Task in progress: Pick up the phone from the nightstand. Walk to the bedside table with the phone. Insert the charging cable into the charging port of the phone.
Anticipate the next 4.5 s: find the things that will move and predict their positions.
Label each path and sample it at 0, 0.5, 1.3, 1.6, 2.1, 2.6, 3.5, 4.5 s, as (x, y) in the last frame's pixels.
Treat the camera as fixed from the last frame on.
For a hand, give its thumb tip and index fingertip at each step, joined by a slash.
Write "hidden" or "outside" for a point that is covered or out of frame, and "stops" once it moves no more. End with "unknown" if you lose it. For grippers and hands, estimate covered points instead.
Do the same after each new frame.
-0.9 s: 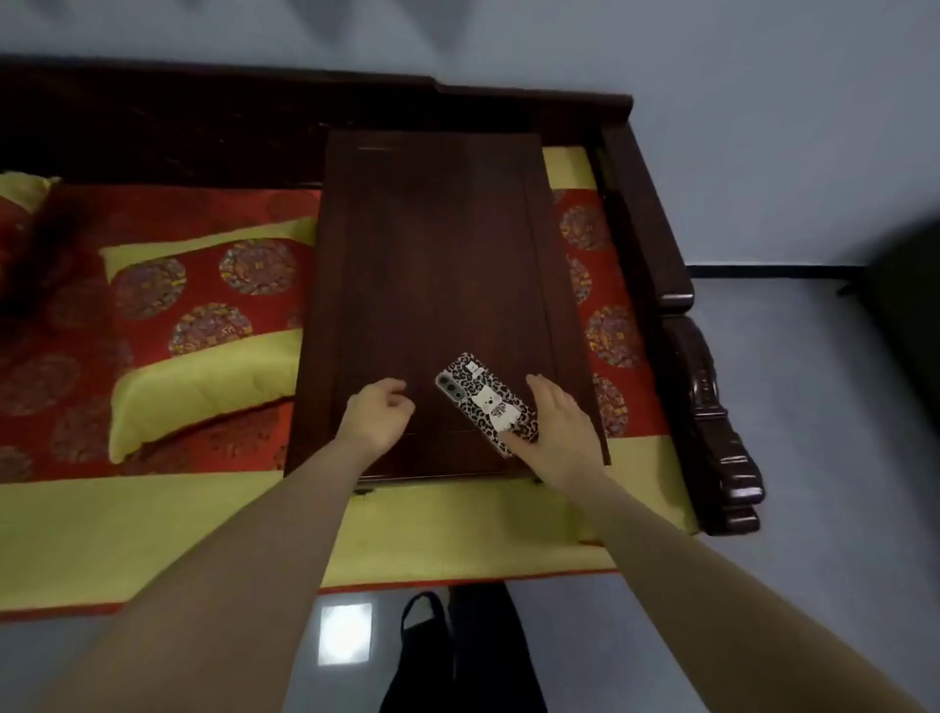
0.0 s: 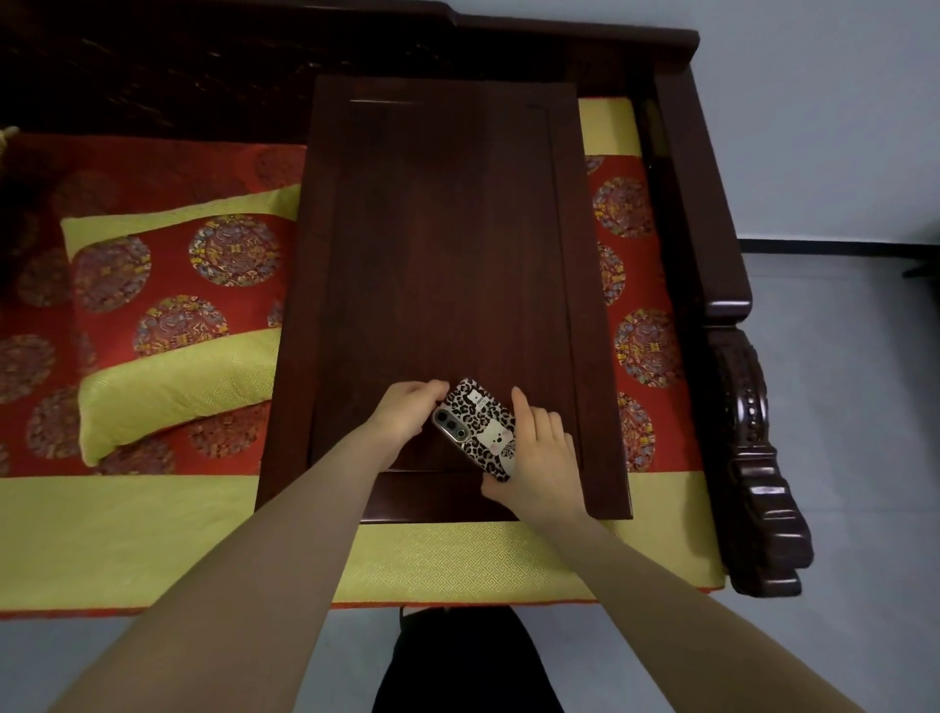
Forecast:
phone in leopard-print case: (479, 429) (462, 425) outside outside outside hidden outside outside
left hand: (446, 384)/(453, 395) (442, 411)/(440, 404) outside outside outside unknown
right hand: (482, 485)/(515, 392) (477, 476)/(483, 392) outside outside outside unknown

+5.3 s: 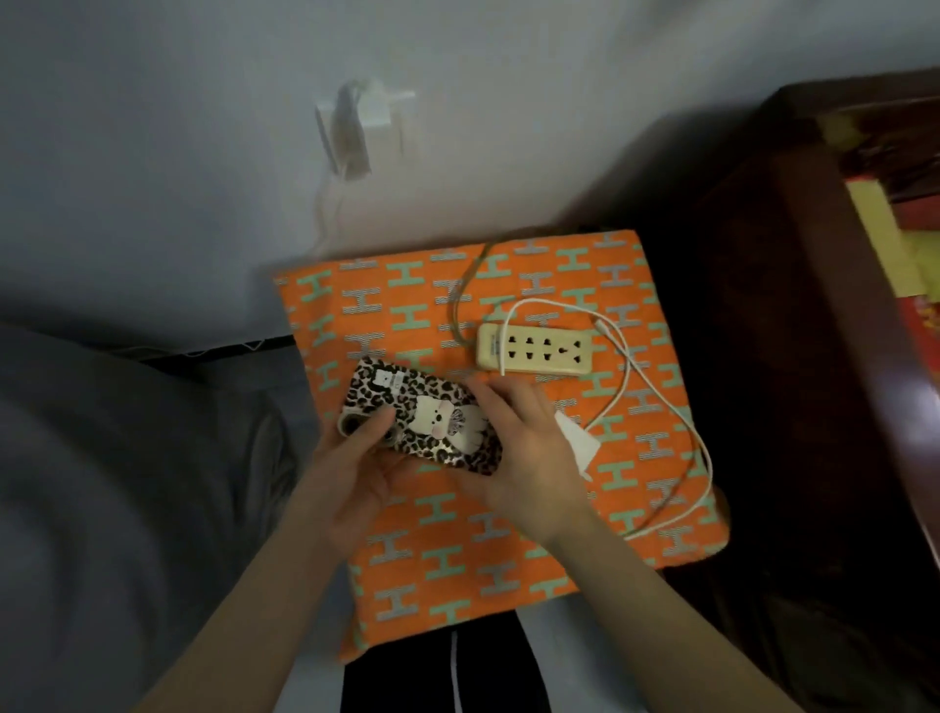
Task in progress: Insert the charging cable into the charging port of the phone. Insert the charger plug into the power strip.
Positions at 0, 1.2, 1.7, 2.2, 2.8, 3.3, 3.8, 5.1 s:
phone in leopard-print case: (421, 416) hidden (437, 390) (442, 396) (420, 431) (440, 446) stops
white charger with cable: (577, 442) (570, 443) (570, 440) (565, 441) (553, 438) (624, 345) (587, 328) (558, 335)
right hand: (447, 467)/(471, 374) (567, 408)/(551, 394) (561, 393)/(548, 385) (556, 409)/(548, 403) (537, 451)/(555, 414) (624, 337)/(646, 313) (568, 321)/(604, 305) (544, 324)/(573, 308)

